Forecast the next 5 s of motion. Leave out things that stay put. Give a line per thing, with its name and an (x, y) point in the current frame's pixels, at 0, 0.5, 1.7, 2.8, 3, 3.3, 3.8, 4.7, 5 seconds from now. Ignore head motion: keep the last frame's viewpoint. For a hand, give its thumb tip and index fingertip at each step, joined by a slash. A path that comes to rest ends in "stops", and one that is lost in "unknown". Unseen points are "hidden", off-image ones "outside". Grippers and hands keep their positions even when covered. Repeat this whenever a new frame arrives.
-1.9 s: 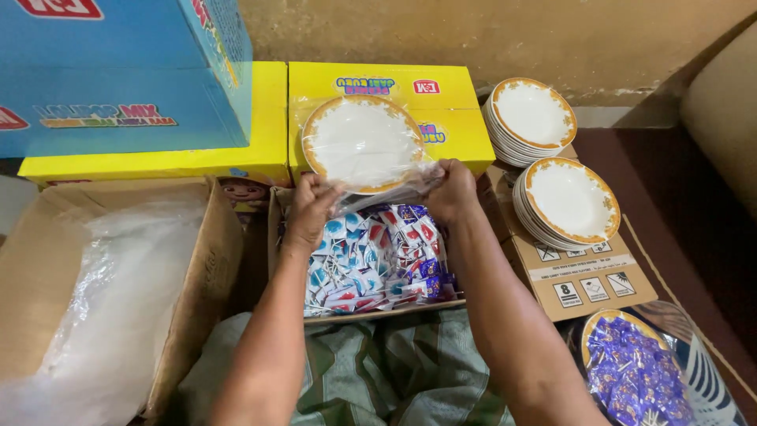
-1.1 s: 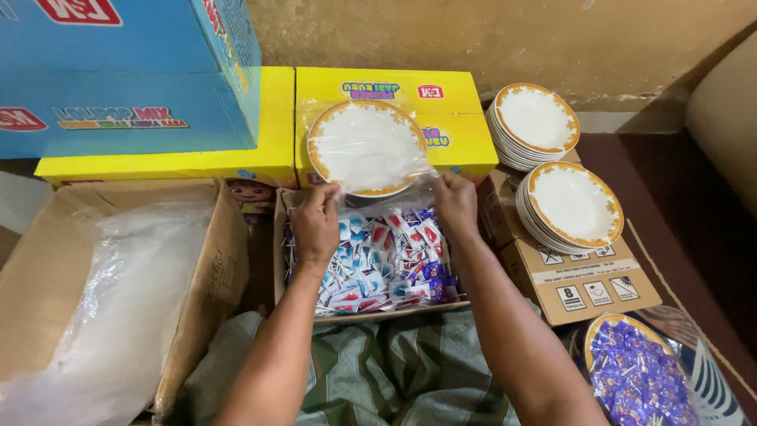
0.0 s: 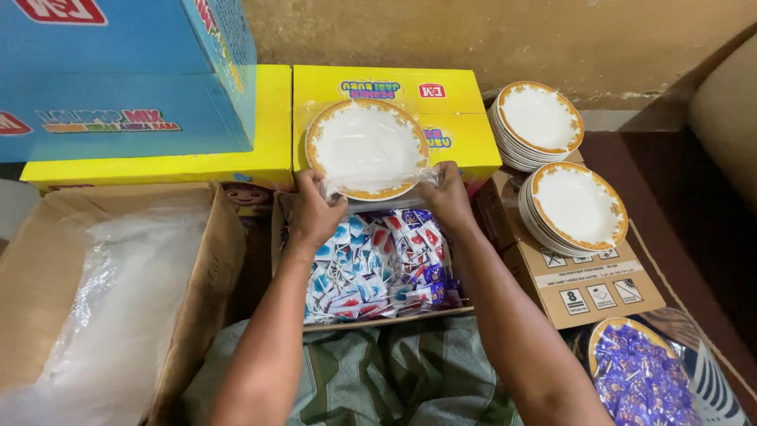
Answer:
left hand: (346, 198)/(322, 178) (308, 177)/(305, 173) (348, 179)/(340, 171) (337, 189)/(318, 191) (384, 235)/(372, 203) (380, 234)/(362, 197) (370, 243)/(355, 212) (348, 192)/(339, 132) (344, 192)/(339, 143)
right hand: (415, 188)/(431, 173) (434, 187)/(443, 165) (414, 182)/(419, 166) (430, 187)/(451, 163) (407, 206)/(394, 185) (410, 201)/(388, 164) (409, 178)/(391, 126) (401, 200)/(413, 154) (414, 204)/(421, 151)

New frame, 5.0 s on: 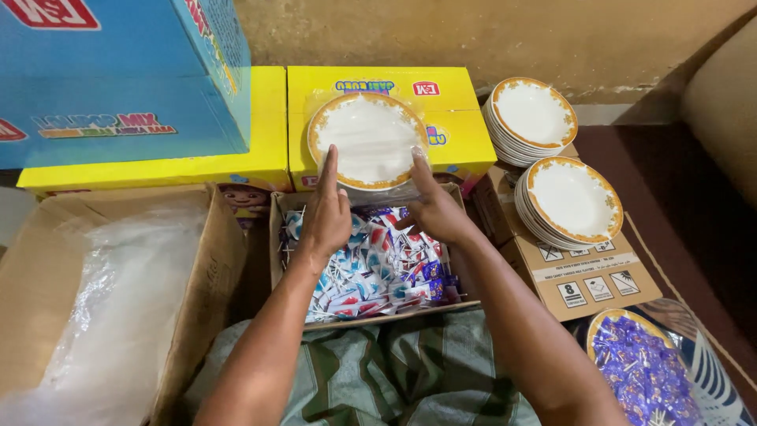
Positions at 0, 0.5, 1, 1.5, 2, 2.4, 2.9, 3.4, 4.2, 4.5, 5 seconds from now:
bunch of purple lollipops: hidden hidden hidden hidden hidden hidden hidden (341, 287) (341, 274) (334, 274) (334, 271)
left hand: (340, 190)/(333, 141) (336, 210)/(330, 169) (331, 283)/(325, 271) (331, 297)/(328, 291) (347, 308)/(340, 311) (342, 323)/(337, 312) (334, 307)/(336, 290) (349, 305)/(335, 304) (355, 285)/(340, 268) (342, 276)/(335, 269) (338, 272)/(335, 265)
right hand: (410, 200)/(415, 148) (421, 224)/(407, 201) (417, 286)/(417, 280) (415, 296)/(416, 289) (409, 309)/(405, 295) (410, 314)/(403, 297) (384, 317)/(386, 313) (391, 295)/(393, 295) (364, 298)/(367, 293) (356, 298)/(360, 296) (345, 303)/(345, 317)

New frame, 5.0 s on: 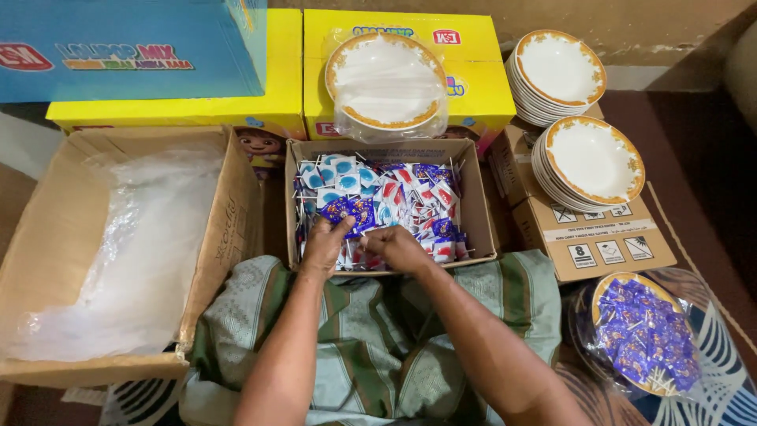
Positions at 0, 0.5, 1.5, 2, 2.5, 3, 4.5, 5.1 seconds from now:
bunch of purple lollipops: (349, 214) (347, 216) (350, 218) (401, 198) (402, 192) (416, 187) (406, 192) (378, 209)
purple and red wrapped lollipop: hidden hidden hidden hidden hidden (361, 205) (334, 193) (334, 193)
left hand: (353, 216)/(350, 209) (361, 220)/(353, 211) (361, 223)/(348, 215) (387, 260)/(365, 256) (348, 236)/(352, 235) (365, 226)/(362, 223) (368, 218)/(346, 203) (367, 223)/(366, 215)
right hand: (359, 242)/(358, 256) (356, 237)/(354, 244) (365, 237)/(362, 246) (405, 217)/(401, 227) (411, 214)/(404, 220) (417, 209)/(412, 214) (411, 216)/(408, 222) (392, 226)/(394, 230)

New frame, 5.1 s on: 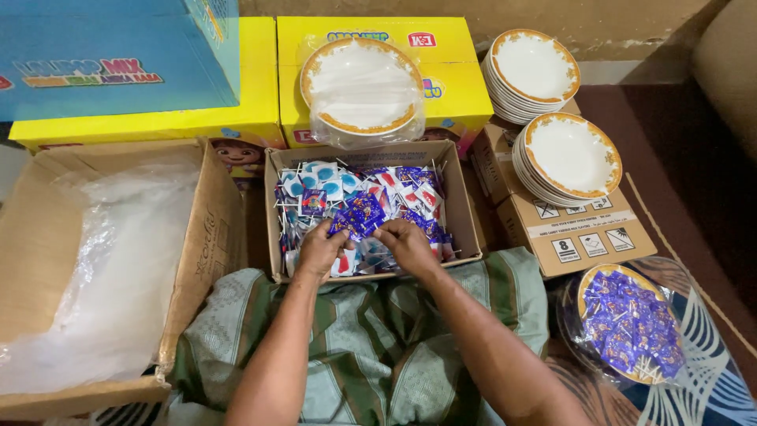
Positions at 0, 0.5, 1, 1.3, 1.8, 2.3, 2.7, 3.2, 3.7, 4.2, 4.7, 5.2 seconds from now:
bunch of purple lollipops: (358, 215) (359, 218) (377, 204) (379, 200) (380, 201) (372, 207) (378, 163) (368, 91) (362, 93) stops
bunch of purple lollipops: hidden hidden hidden hidden hidden hidden hidden hidden hidden (401, 216) (344, 228) (330, 222)
left hand: (348, 231)/(347, 223) (348, 225)/(347, 225) (342, 252)/(345, 256) (344, 228)/(340, 235) (366, 216)/(355, 214) (372, 225)/(361, 214) (332, 234)/(323, 242) (339, 245)/(324, 248) (341, 244)/(328, 248) (345, 246)/(333, 251) (346, 232)/(344, 229) (341, 224)/(337, 222)
right hand: (373, 233)/(375, 236) (374, 235)/(373, 245) (389, 224)/(386, 231) (391, 222)/(387, 228) (389, 224)/(388, 228) (382, 228)/(382, 232) (386, 191)/(385, 198) (372, 106)/(374, 110) (418, 194)/(416, 198) (403, 223)/(405, 216) (358, 234)/(354, 237) (415, 213)/(413, 213)

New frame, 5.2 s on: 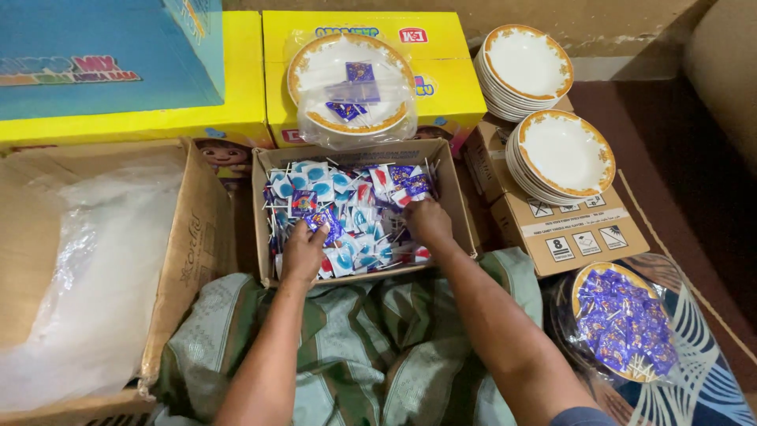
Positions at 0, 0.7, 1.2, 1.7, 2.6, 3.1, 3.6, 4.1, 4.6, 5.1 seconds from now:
left hand: (334, 225)/(329, 224) (329, 223)/(322, 216) (326, 226)/(319, 217) (329, 226)/(323, 219) (321, 224)/(312, 216) stops
right hand: (409, 213)/(407, 213) (340, 243)/(341, 247) (411, 218)/(410, 217) (387, 199)/(382, 193) (340, 245)/(338, 245) (364, 219)/(360, 221) (401, 208)/(398, 207) (345, 246)/(347, 234) (345, 245)/(343, 237) (400, 211)/(398, 211)

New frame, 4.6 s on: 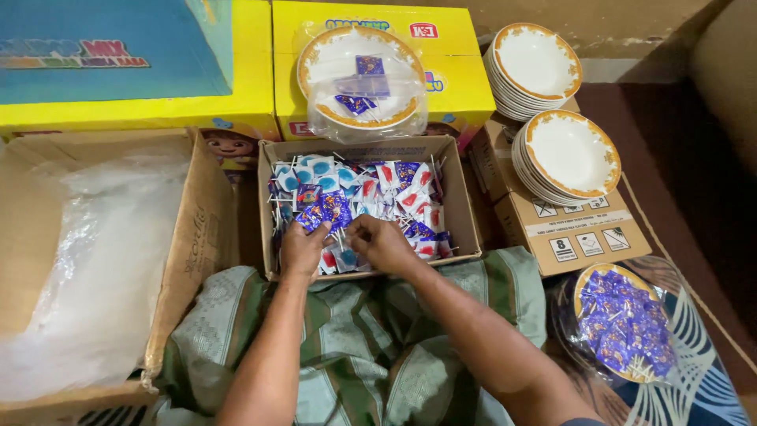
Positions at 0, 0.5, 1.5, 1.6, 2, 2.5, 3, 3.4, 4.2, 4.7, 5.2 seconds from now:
bunch of purple lollipops: (324, 214) (326, 213) (323, 208) (323, 209) (325, 209) (333, 221) (336, 226) (363, 191) (349, 73) stops
left hand: (331, 220)/(321, 215) (330, 221)/(320, 216) (330, 219)/(319, 213) (330, 220)/(320, 214) (333, 219)/(319, 207) (327, 216)/(318, 209) (327, 220)/(322, 213) (304, 211)/(319, 207) (317, 220)/(323, 217) (322, 218)/(328, 218) (332, 222)/(334, 226)
right hand: (351, 242)/(349, 234) (406, 209)/(404, 209) (346, 234)/(346, 237) (342, 234)/(344, 237) (340, 234)/(344, 234) (356, 239)/(353, 237) (352, 251)/(350, 259) (388, 215)/(383, 221) (364, 92)/(360, 102) (417, 149)/(412, 152) (401, 218)/(407, 197)

